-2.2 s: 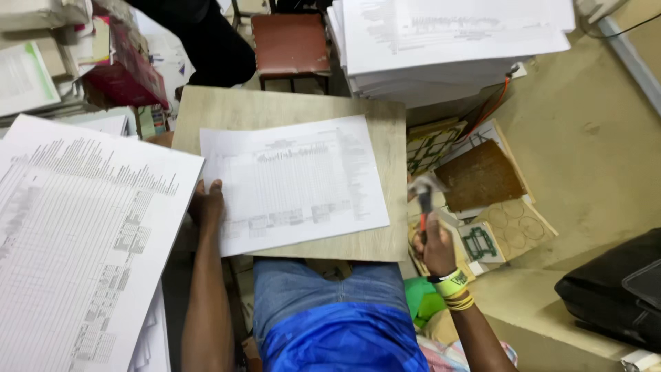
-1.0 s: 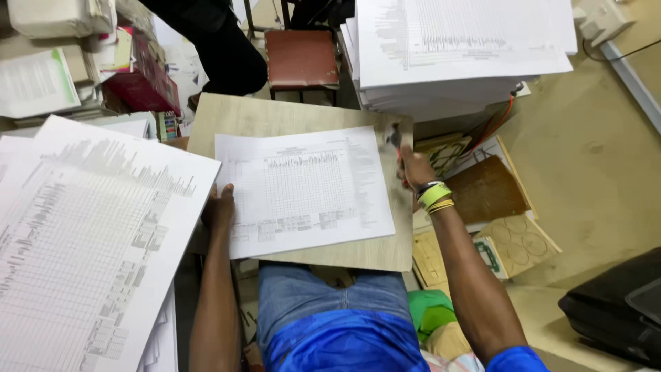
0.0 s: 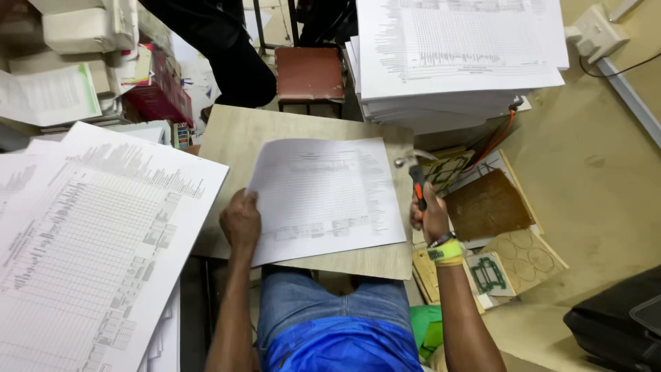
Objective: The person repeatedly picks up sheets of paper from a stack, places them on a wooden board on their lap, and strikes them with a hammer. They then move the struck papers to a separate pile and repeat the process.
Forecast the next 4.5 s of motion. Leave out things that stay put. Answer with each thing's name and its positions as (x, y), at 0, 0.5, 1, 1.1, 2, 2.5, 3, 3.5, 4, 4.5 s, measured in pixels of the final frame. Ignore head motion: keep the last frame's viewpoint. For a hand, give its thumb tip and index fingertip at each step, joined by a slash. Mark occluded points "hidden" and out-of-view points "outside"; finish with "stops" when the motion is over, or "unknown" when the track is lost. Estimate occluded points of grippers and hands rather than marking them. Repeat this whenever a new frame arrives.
claw hammer with orange and black handle: (416, 179) (436, 205) (421, 212) (422, 212) (439, 239) (469, 272) (467, 261) (444, 262) (409, 248) (411, 224)
set of printed paper sheets: (325, 199) (100, 221) (96, 251) stops
set of printed paper sheets: (459, 39) (459, 39) (459, 39) (459, 39) (459, 39) (472, 33) (434, 149) (357, 212) (302, 199) (305, 192)
left hand: (249, 196)/(249, 191) outside/(17, 348) (7, 266)/outside (34, 218)/(14, 204) (175, 128)/(183, 117) (384, 60)/(376, 67) (299, 132)/(304, 125) (269, 197)/(280, 209) (236, 203)/(229, 199) (234, 195)/(225, 190)
right hand: (427, 180)/(413, 201) (444, 212)/(430, 229) (429, 217)/(417, 236) (428, 218)/(416, 235) (444, 244)/(430, 260) (471, 282)/(453, 295) (471, 275)/(452, 287) (446, 276)/(433, 289) (416, 258)/(404, 267) (417, 241)/(406, 254)

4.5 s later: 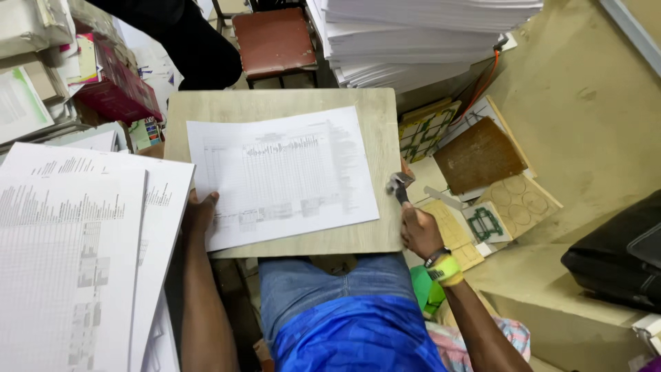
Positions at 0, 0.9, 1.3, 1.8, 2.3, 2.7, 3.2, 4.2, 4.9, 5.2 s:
claw hammer with orange and black handle: (401, 193) (429, 163) (378, 165) (406, 142) (418, 99) (421, 89) (359, 125) (374, 126) (422, 98) (394, 135)
set of printed paper sheets: (284, 178) (282, 184) (283, 186) (281, 176) (284, 182) (282, 181) (282, 175) (291, 175) (287, 176) (291, 164)
right hand: (409, 211)/(400, 225) (438, 177)/(419, 198) (389, 165)/(384, 189) (388, 162)/(392, 186) (398, 116)/(379, 139) (394, 111)/(379, 132) (376, 126)/(374, 148) (381, 124)/(380, 148) (410, 110)/(399, 145) (401, 155)/(391, 180)

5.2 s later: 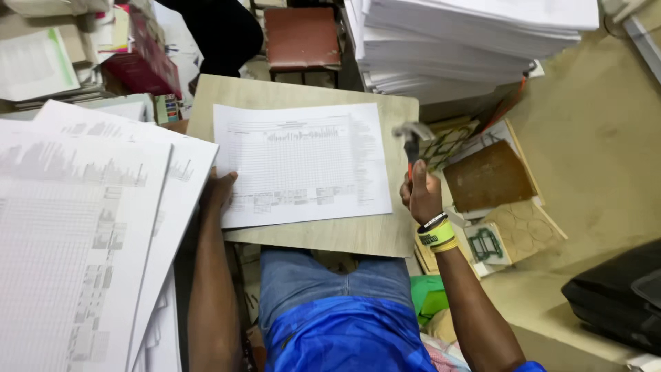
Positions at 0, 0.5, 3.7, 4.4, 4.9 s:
claw hammer with orange and black handle: (412, 149) (466, 167) (448, 215) (464, 276) (452, 252)
set of printed paper sheets: (303, 164) (297, 168) (113, 224) stops
set of printed paper sheets: (487, 10) (487, 10) (487, 10) outside outside
right hand: (416, 168)/(402, 192) (462, 197)/(433, 208) (454, 223)/(438, 242) (465, 285)/(452, 302) (455, 266)/(443, 283)

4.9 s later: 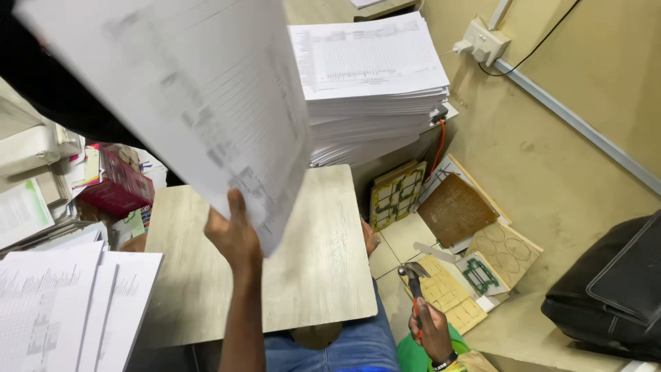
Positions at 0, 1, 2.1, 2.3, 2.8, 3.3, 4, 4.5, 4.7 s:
claw hammer with orange and black handle: (415, 288) (364, 290) (404, 265) (373, 277) (383, 248) (383, 223) (365, 209) (355, 190) (347, 217)
set of printed paper sheets: (196, 103) (266, 257) (263, 256) (269, 254) (267, 256) stops
left hand: (241, 191)/(243, 205) (200, 310)/(205, 305) (229, 303)/(226, 305) stops
right hand: (420, 302)/(415, 322) (370, 303)/(366, 315) (405, 286)/(393, 298) (380, 287)/(378, 308) (398, 262)/(389, 284) (387, 239)/(378, 254) (379, 224)/(373, 249) (367, 202)/(359, 225) (357, 215)/(358, 231)

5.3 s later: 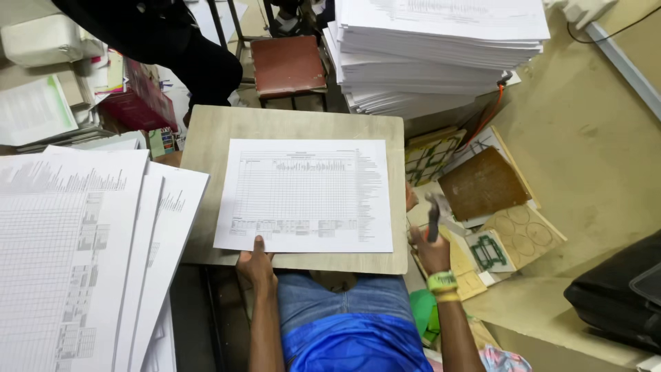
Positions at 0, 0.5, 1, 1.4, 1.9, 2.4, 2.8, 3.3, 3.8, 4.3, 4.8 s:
claw hammer with orange and black handle: (434, 218) (440, 217) (432, 200) (432, 191) (478, 151) (416, 169) (469, 99) (468, 109) (430, 222) (462, 227) (431, 222)
set of printed paper sheets: (305, 195) (314, 189) (301, 183) (304, 176) (304, 177) (303, 176) (304, 185) (305, 178) (318, 164) (185, 102) (116, 220)
left hand: (261, 233)/(255, 234) (274, 236)/(270, 237) (261, 232)/(258, 235) (262, 233)/(261, 235) (263, 237)/(262, 238) (263, 235)/(261, 237) (264, 236)/(260, 237) (264, 231)/(261, 232) (301, 206)/(296, 217) (178, 226)/(150, 204) outside/(67, 363)
right hand: (412, 221)/(416, 239) (425, 231)/(429, 237) (432, 221)/(421, 229) (432, 214)/(420, 237) (458, 185)/(435, 192) (405, 188)/(408, 197) (455, 121)/(425, 138) (457, 138)/(430, 151) (439, 226)/(425, 243) (472, 233)/(451, 247) (441, 228)/(424, 246)

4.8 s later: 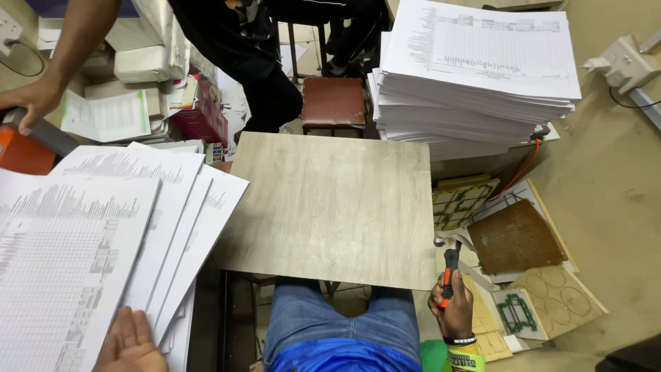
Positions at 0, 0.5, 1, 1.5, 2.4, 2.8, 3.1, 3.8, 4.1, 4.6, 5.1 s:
claw hammer with orange and black handle: (450, 261) (466, 266) (488, 301) (491, 306) (473, 292) (489, 251) (428, 256) (427, 253) (473, 274) (452, 217) (419, 217)
set of printed paper sheets: (480, 48) (480, 48) (502, 36) (518, 69) (346, 229) (334, 224) (332, 218) (328, 214) (330, 215) (330, 212) (327, 222)
left hand: (111, 337)/(106, 324) (285, 196)/(292, 198) (417, 78)/(442, 40) (417, 116)/(441, 104) (280, 218)/(276, 218) (267, 216)/(265, 217) (265, 205)/(262, 203) stops
right hand: (460, 269)/(441, 285) (474, 275)/(452, 289) (491, 313)/(469, 324) (495, 319)/(472, 329) (476, 312)/(456, 324) (486, 276)/(464, 277) (433, 266)/(422, 281) (445, 274)/(428, 287) (458, 277)/(440, 280) (454, 234)/(435, 237) (431, 217)/(421, 235)

